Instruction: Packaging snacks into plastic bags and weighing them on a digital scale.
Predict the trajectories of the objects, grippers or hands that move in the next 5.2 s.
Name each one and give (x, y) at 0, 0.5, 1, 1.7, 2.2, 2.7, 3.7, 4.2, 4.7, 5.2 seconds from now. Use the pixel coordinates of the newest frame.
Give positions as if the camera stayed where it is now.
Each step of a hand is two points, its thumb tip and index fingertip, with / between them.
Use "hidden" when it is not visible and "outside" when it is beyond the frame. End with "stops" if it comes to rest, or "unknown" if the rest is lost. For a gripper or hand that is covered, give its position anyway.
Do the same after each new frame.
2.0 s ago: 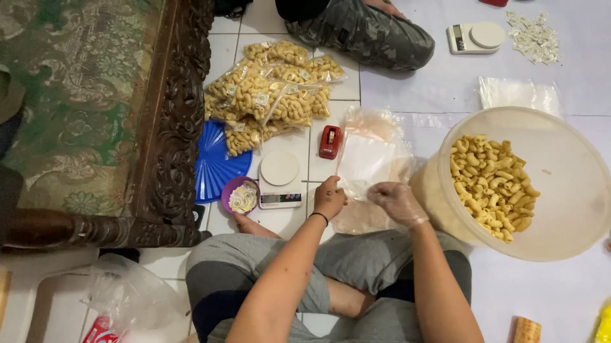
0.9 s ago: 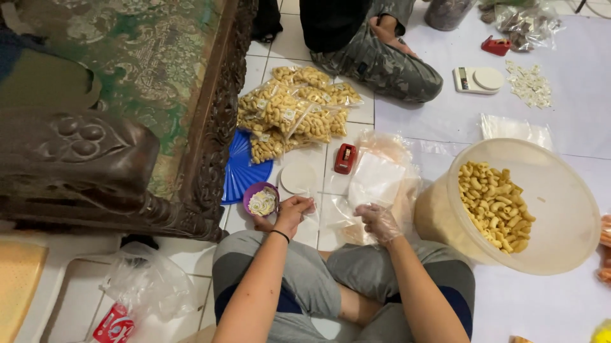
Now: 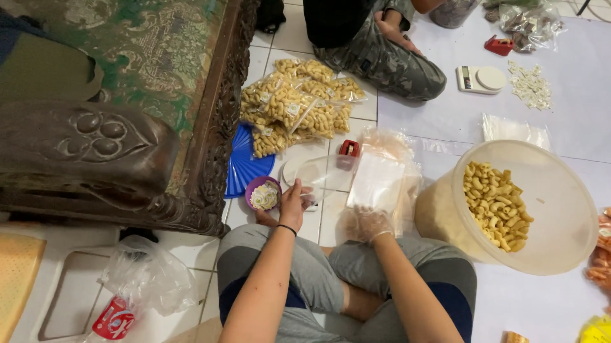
clear plastic zip bag: (327, 174) (328, 179) (334, 198) (331, 213) (329, 216) (332, 215) (334, 213) (333, 214) (355, 215) (494, 175)
left hand: (297, 179)/(305, 192) (303, 179)/(311, 190) (318, 190)/(317, 199) (327, 203)/(322, 220) (318, 203)/(315, 211) (315, 201)/(317, 207) (325, 209)/(318, 202) (323, 204)/(319, 208) (341, 202)/(340, 204) (479, 143)/(475, 149)
right hand: (360, 234)/(354, 204) (343, 224)/(357, 205) (341, 210)/(352, 189) (341, 213)/(339, 212) (339, 214)/(339, 214) (351, 211)/(352, 209) (344, 213)/(349, 199) (344, 210)/(349, 200) (371, 219)/(371, 198) (473, 212)/(477, 201)

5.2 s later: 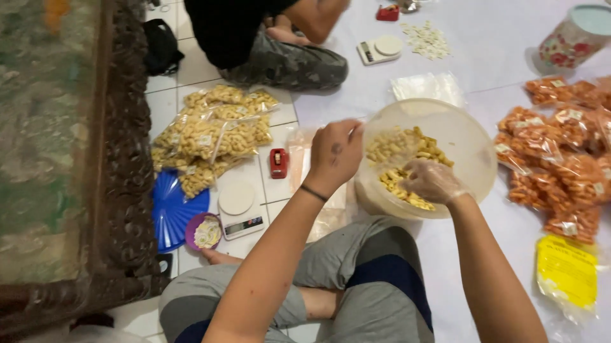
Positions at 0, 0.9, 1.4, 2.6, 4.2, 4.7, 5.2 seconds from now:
clear plastic zip bag: (387, 152) (407, 160) (405, 160) (409, 164) (411, 163) (408, 164) (414, 163)
handful of yellow puffed snacks: hidden hidden hidden (417, 136) hidden hidden (454, 143)
left hand: (361, 127)/(364, 132) (390, 141)/(393, 143) (390, 140)/(394, 140) (405, 141)/(411, 144) (401, 141)/(408, 140) stops
right hand: (403, 184)/(406, 171) (393, 187)/(399, 153) (398, 217)/(391, 208) (408, 155)/(415, 134) (410, 203)/(410, 162) (414, 207)/(414, 178) (445, 155)/(436, 150)

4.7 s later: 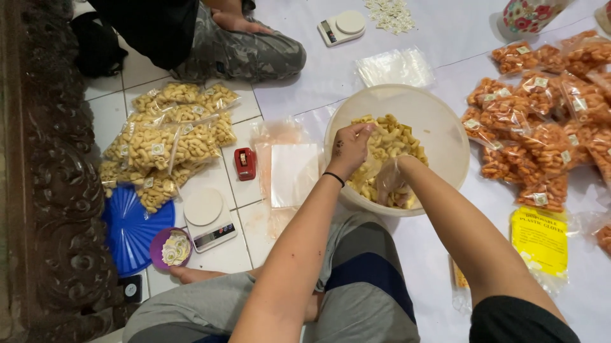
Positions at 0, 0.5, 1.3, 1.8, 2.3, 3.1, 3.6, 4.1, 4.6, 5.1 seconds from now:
clear plastic zip bag: (378, 152) (384, 150) (387, 153) (389, 151) (390, 148) (391, 154) stops
handful of yellow puffed snacks: hidden (421, 127) hidden hidden hidden (406, 122) hidden hidden hidden (413, 128)
left hand: (367, 129)/(374, 127) (371, 126)/(377, 125) (375, 128)/(381, 128) (376, 124)/(381, 126) (373, 126)/(376, 124) (380, 133)/(384, 130) stops
right hand: (388, 194)/(388, 163) (413, 142)/(404, 136) (396, 125)/(384, 96) (388, 165)/(393, 124) (395, 179)/(402, 160) (403, 134)/(397, 119) (410, 135)/(388, 114) (402, 183)/(398, 163) (401, 195)/(397, 186) (405, 139)/(396, 134)

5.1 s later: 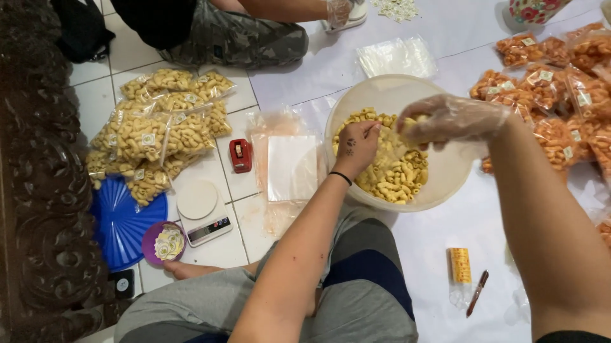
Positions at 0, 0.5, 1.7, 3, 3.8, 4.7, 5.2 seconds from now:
clear plastic zip bag: (386, 151) (387, 146) (382, 126) (192, 189) (187, 182) (179, 184) (179, 184)
left hand: (376, 128)/(379, 125) (372, 124)/(382, 126) (399, 164)/(372, 102) (159, 175)/(174, 168) (158, 190)/(160, 188) stops
right hand: (406, 138)/(396, 132) (382, 114)/(390, 116) (396, 100)/(397, 114) (181, 164)/(186, 162) (188, 164)/(188, 167) (201, 152)/(212, 151) (191, 151)/(205, 149)

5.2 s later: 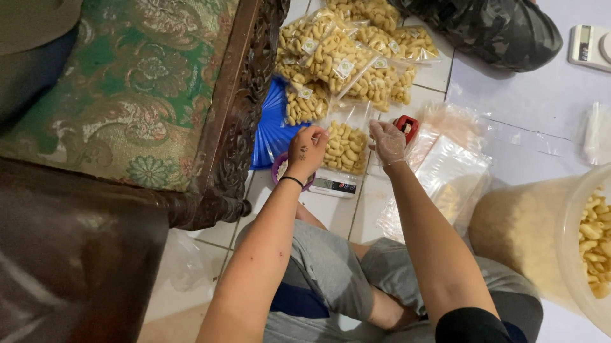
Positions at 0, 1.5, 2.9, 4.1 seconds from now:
clear plastic zip bag: (346, 143) (368, 182) (383, 192) (296, 139)
left hand: (328, 135)/(325, 136) (355, 149)/(364, 157) (341, 136)/(365, 155) (291, 139)/(278, 130)
right hand: (372, 120)/(375, 124) (401, 163)/(392, 148) (399, 174)/(398, 171) (296, 188)/(299, 186)

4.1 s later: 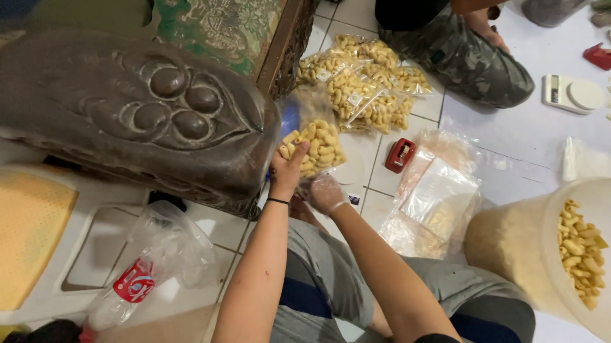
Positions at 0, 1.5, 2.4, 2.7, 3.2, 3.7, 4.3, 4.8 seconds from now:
clear plastic zip bag: (313, 140) (315, 137) (321, 137) (322, 136) (321, 136) (324, 138) (342, 176) (385, 200)
small white sachet: hidden hidden hidden hidden hidden (324, 189) (391, 178) (415, 179)
left hand: (310, 139)/(297, 132) (311, 142)/(290, 131) (310, 137)/(301, 138) (307, 140)/(299, 140) (289, 147)/(286, 144) (296, 139)/(296, 135) (324, 161)/(336, 161) (373, 186)/(386, 180)
right hand: (307, 192)/(309, 191) (304, 186)/(317, 186) (308, 194)/(314, 192) (309, 193)/(314, 189) (307, 194)/(310, 188) (314, 183)/(322, 184) (391, 178)/(393, 167) (425, 177)/(420, 169)

